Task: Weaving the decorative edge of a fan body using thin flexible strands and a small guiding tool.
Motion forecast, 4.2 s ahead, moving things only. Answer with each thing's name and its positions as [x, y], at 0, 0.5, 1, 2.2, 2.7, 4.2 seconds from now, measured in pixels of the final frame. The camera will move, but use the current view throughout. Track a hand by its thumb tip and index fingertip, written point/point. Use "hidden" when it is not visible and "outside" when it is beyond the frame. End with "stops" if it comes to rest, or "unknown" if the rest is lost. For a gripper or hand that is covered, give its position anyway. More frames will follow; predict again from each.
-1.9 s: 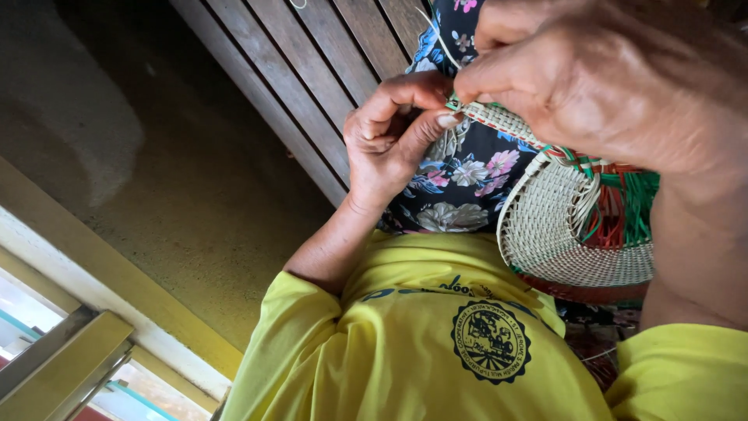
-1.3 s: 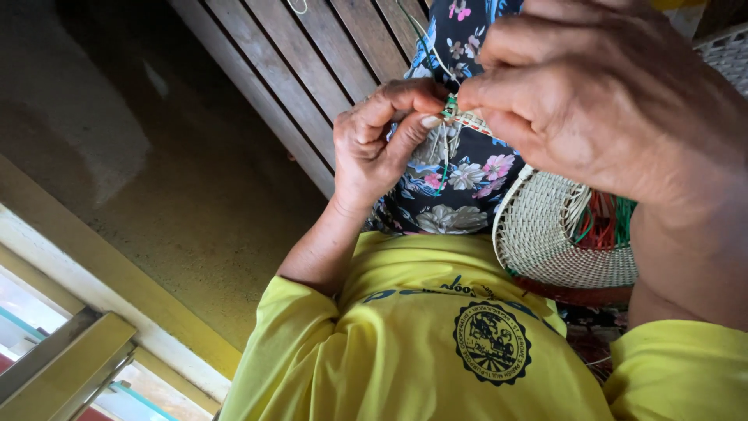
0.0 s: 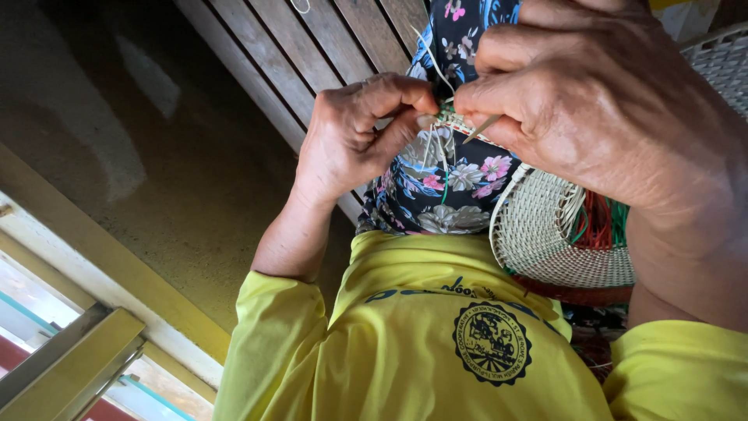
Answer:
woven fan with green and red trim: [566, 218] [565, 218] [565, 218] [577, 370] outside outside
left hand: [427, 112]/[432, 106] [419, 118]/[434, 107] [436, 127]/[435, 107] [594, 283]/[621, 211] [734, 392]/outside outside
right hand: [488, 109]/[504, 125] [482, 115]/[502, 120] [483, 118]/[501, 122] [594, 320]/[633, 262] unknown

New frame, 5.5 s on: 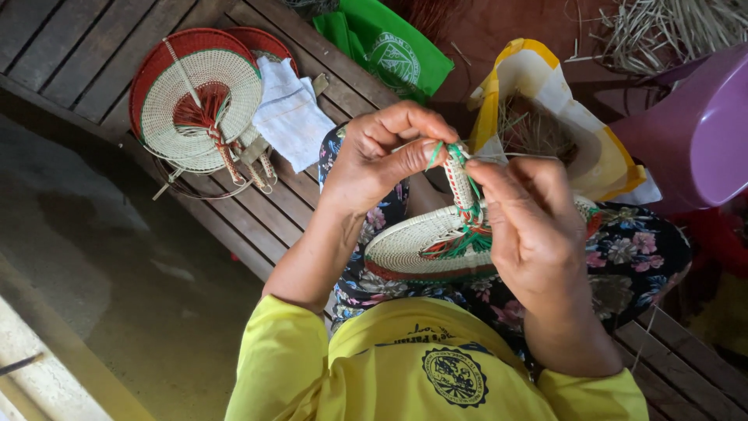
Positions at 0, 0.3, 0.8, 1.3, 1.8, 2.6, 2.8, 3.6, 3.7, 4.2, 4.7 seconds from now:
woven fan with green and red trim: [465, 234] [463, 236] [461, 235] [462, 235] [461, 238] [453, 244] [452, 246] [452, 256] [455, 259] [466, 268] [472, 269]
left hand: [439, 149]/[450, 136] [438, 149]/[452, 139] [437, 163]/[447, 141] [430, 156]/[444, 134] [437, 155]/[445, 138] [432, 166]/[441, 146] [428, 168]/[439, 150] [460, 213]/[456, 177] [456, 208]/[455, 181] [473, 231]/[462, 179] [485, 235]/[475, 175]
right hand: [488, 187]/[475, 165] [471, 183]/[479, 183] [470, 185]/[476, 188] [488, 199]/[484, 191] [477, 188]/[465, 167] [465, 185]/[460, 171] [462, 188]/[457, 178] [470, 215]/[483, 207] [491, 225]/[505, 211] [491, 213]/[483, 204] [495, 229]/[490, 214]

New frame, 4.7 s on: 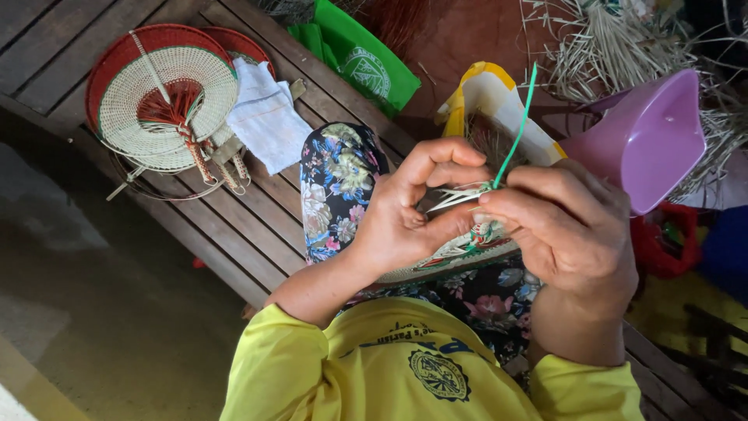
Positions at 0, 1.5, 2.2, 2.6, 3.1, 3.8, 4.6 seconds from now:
woven fan with green and red trim: [470, 246] [485, 226] [485, 240] [474, 249] [466, 254] [469, 258] [451, 268]
small thin guiding tool: hidden hidden hidden [518, 236] [504, 295] hidden hidden
left hand: [481, 214]/[472, 159] [493, 211]/[508, 187] [458, 226]/[471, 205] [464, 214]/[467, 208] [470, 225]/[472, 222] [468, 236]/[473, 236] [446, 256]/[454, 251]
right hand: [491, 207]/[486, 194] [500, 207]/[512, 183] [517, 190]/[503, 190] [494, 188]/[491, 192] [482, 251]/[485, 244] [486, 247]/[496, 236] [497, 275]/[485, 247]

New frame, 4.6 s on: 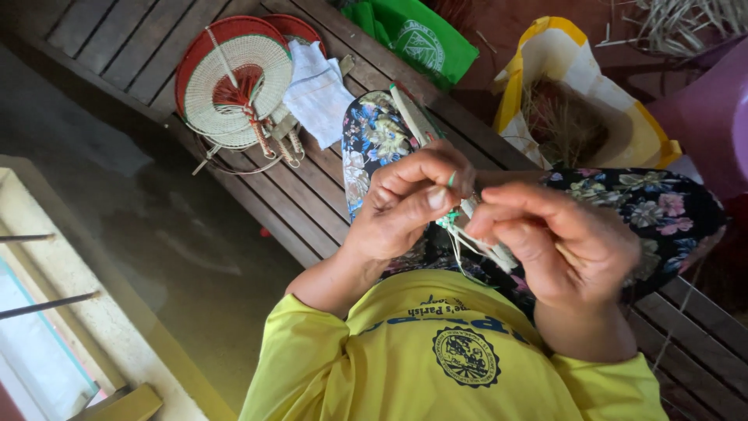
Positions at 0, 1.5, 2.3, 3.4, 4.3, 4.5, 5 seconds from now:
woven fan with green and red trim: [456, 210] [429, 142] [461, 216] [477, 215] [472, 209] [471, 211] [477, 217]
small thin guiding tool: hidden [503, 242] [522, 244] [569, 233] [540, 225] [536, 224] [527, 230]
left hand: [447, 195]/[461, 194] [425, 205]/[437, 205] [451, 207]/[465, 205] [474, 244]/[486, 216] [472, 238]/[490, 204] [456, 231]/[491, 211] [474, 216]/[490, 210]
right hand: [504, 218]/[496, 191] [456, 220]/[454, 212] [482, 222]/[477, 215] [509, 221]/[506, 221] [511, 201]/[510, 200] [508, 199]/[511, 204] [497, 207]/[505, 211]

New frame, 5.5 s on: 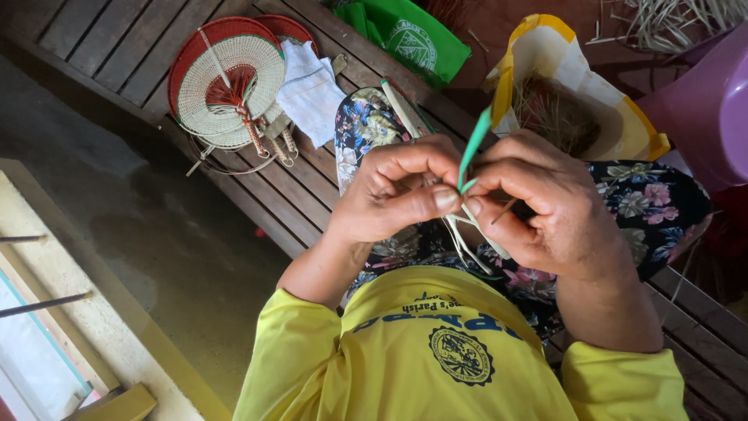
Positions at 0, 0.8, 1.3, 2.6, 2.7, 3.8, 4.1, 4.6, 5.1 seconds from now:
woven fan with green and red trim: [460, 201] [455, 199] [456, 200] [450, 198] [451, 198] [437, 199] [439, 194] [424, 177] [405, 146]
small thin guiding tool: [504, 210] hidden hidden hidden [533, 215] [503, 230] [502, 230] [502, 231] [473, 231]
left hand: [454, 199]/[461, 193] [442, 169]/[467, 175] [442, 182]/[467, 182] [436, 172]/[467, 154] [439, 175]/[467, 148] [447, 158]/[458, 117] [440, 156]/[451, 122] [418, 193]/[427, 163] [408, 199]/[408, 191]
right hand: [474, 193]/[476, 193] [463, 201]/[475, 200] [471, 200]/[474, 189] [475, 195]/[463, 183] [473, 196]/[474, 180] [440, 209]/[444, 192] [468, 196]/[468, 186] [440, 201]/[450, 193] [415, 205]/[427, 197]

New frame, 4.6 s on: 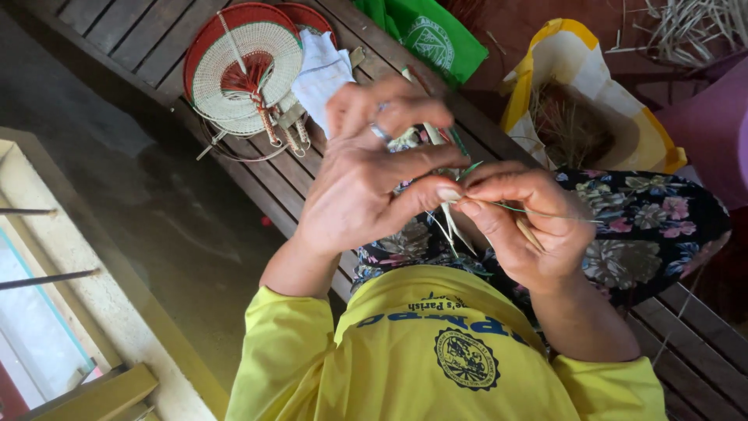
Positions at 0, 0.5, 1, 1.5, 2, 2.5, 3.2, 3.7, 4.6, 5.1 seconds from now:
woven fan with green and red trim: [453, 175] [437, 142] [441, 146] [436, 151] [447, 165] [458, 159] [447, 155] [441, 150] [432, 149] [427, 148]
small thin guiding tool: [529, 235] [501, 233] [515, 240] [504, 235] [556, 215] [484, 263] [509, 227] [497, 219] [449, 219] [455, 198]
left hand: [451, 191]/[457, 161] [437, 196]/[437, 188] [433, 190]/[442, 190] [421, 195]/[429, 196] [429, 194]/[433, 198] [449, 187]/[447, 196] [437, 196]/[440, 198] [423, 186]/[431, 191] [400, 209]/[400, 209] [387, 188]/[400, 198]
right hand: [466, 200]/[478, 193] [441, 203]/[455, 196] [454, 214]/[465, 206] [449, 212]/[456, 206] [489, 184]/[489, 189] [441, 233]/[461, 218] [456, 206]/[471, 221] [442, 212]/[442, 207] [409, 235]/[438, 233] [414, 217]/[422, 219]

